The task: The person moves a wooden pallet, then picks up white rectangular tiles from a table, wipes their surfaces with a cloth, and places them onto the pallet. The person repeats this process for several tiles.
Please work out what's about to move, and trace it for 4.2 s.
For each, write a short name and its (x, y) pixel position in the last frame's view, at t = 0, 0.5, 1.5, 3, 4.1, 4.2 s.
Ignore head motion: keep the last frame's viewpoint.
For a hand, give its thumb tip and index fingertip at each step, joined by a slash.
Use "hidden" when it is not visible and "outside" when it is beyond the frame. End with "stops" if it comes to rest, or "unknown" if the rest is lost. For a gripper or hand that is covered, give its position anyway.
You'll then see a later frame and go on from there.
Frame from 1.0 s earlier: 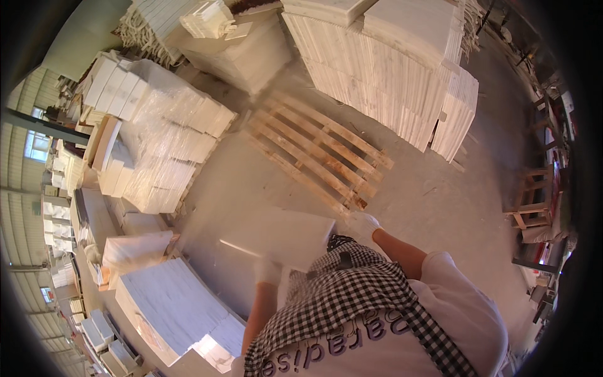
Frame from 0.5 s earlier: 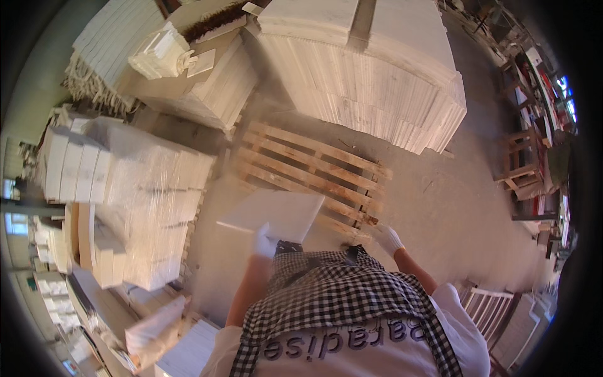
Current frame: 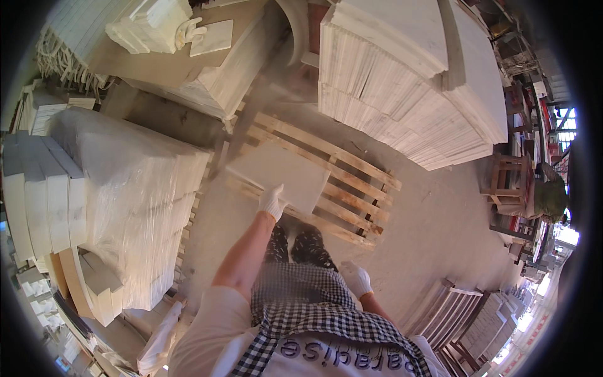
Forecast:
white marble tile: (280, 174) (274, 147) (276, 153) (273, 157) stops
left hand: (281, 184)/(282, 180) (277, 153)/(277, 150) (266, 175)/(271, 176) (257, 183)/(263, 186) (311, 217)/(317, 221) (314, 216)/(317, 222)
right hand: (339, 270)/(341, 266) (313, 272)/(315, 262) (314, 270)/(315, 260) (317, 267)/(317, 259) (310, 195)/(309, 195) (309, 191)/(308, 192)

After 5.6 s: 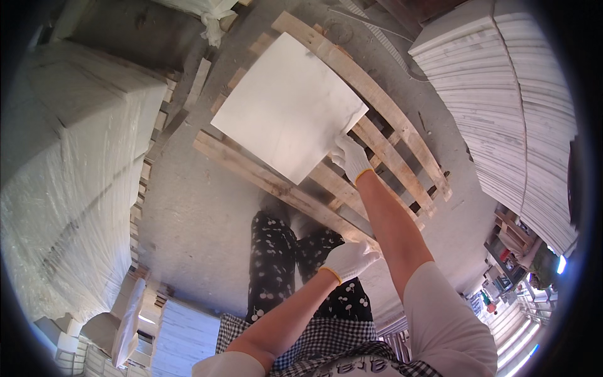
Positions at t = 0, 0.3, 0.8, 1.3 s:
white marble tile: (289, 107) (287, 104) (280, 100) (275, 104)
left hand: (376, 253)/(363, 256) (381, 256)/(366, 256) (376, 250)/(363, 249) (354, 252)/(350, 250)
right hand: (338, 137)/(335, 135) (335, 132)/(334, 135) (326, 120)/(327, 126) (317, 128)/(316, 132)

